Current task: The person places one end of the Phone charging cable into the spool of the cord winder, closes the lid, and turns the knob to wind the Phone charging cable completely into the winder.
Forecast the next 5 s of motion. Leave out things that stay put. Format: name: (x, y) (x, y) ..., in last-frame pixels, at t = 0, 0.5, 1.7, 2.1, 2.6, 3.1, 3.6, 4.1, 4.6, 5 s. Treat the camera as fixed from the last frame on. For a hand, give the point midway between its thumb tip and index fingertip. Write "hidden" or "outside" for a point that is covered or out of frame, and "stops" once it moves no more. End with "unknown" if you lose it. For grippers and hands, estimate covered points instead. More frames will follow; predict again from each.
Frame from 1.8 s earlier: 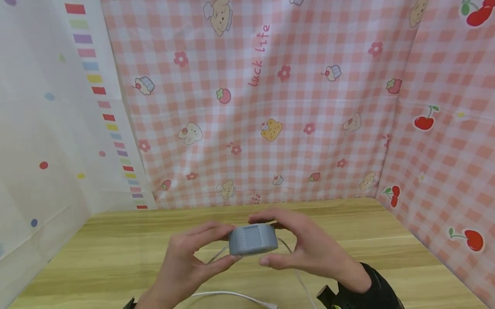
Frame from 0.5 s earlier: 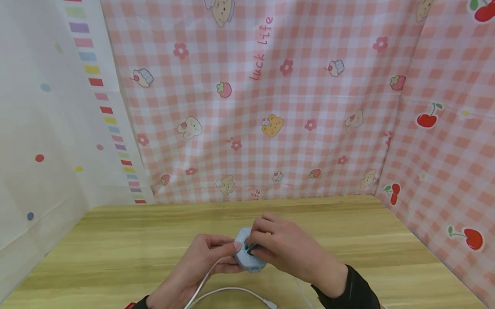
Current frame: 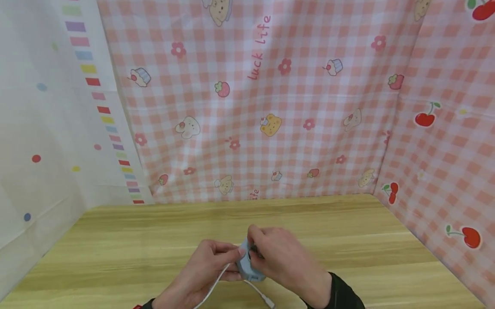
blue-gray cord winder: (251, 261) (250, 259) (253, 269) (250, 268) (254, 275) (249, 269) stops
right hand: (251, 246) (249, 256) (254, 261) (254, 254) (251, 270) (245, 251) (250, 259) (252, 257) (252, 266) (251, 250)

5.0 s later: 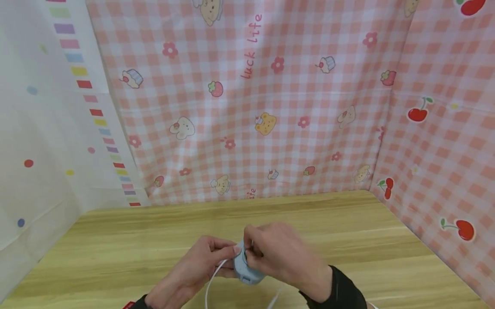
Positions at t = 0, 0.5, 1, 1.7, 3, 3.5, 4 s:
blue-gray cord winder: (248, 264) (252, 273) (246, 266) (245, 272) (241, 247) stops
white phone charging cable: (213, 275) (215, 275) (215, 271) (271, 290) (219, 252) (220, 251) (216, 250)
left hand: (245, 247) (244, 252) (241, 246) (243, 250) (234, 234) stops
right hand: (247, 249) (248, 267) (242, 250) (243, 250) (244, 236) stops

